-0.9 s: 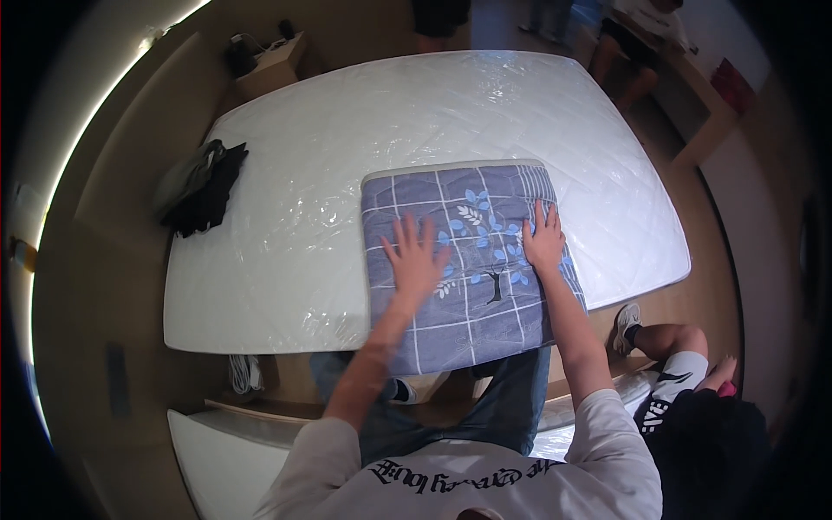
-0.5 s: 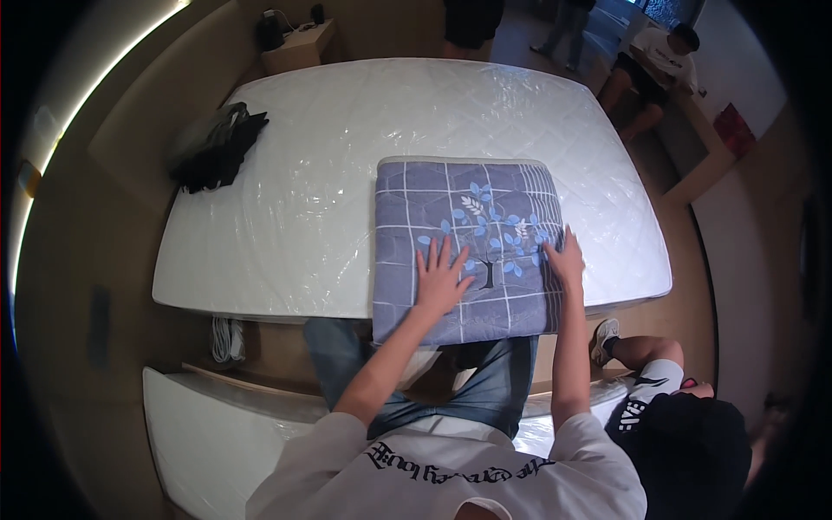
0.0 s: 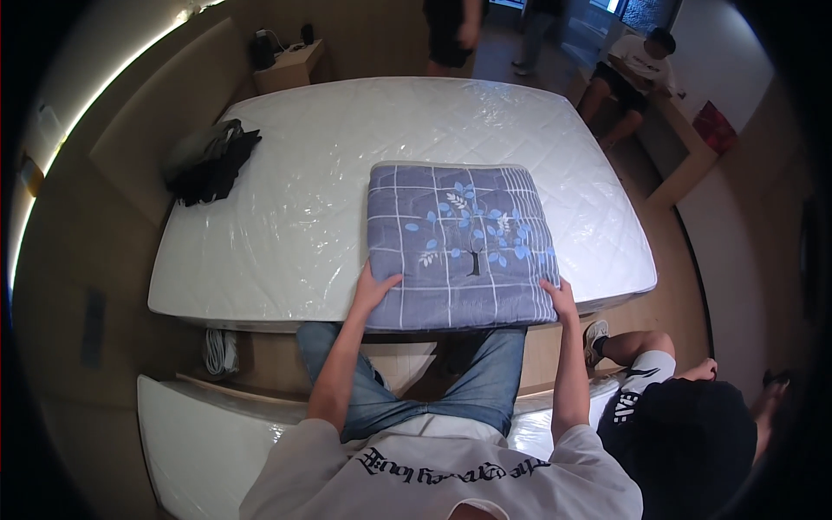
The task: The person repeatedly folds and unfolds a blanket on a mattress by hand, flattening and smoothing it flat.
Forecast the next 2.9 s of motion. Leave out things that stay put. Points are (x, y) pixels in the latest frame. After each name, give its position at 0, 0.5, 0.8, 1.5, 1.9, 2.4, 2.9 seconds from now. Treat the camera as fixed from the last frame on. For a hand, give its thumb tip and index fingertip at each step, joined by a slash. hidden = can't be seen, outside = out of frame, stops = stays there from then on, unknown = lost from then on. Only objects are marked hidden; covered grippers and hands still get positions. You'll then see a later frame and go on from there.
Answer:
blue-purple checked quilted blanket: (462, 244) (480, 243) (484, 244) (411, 261) (330, 281) (330, 274) (276, 276)
left hand: (397, 278)/(381, 255) (418, 272)/(396, 263) (451, 328)/(445, 295) (403, 324)/(362, 290) (306, 335)/(298, 318) (319, 318)/(330, 317) (117, 277)/(124, 258)
right hand: (541, 281)/(541, 275) (563, 281)/(560, 287) (569, 306)/(559, 305) (408, 267)/(445, 241) (266, 341)/(262, 314) (436, 326)/(432, 328) (434, 319)/(430, 321)

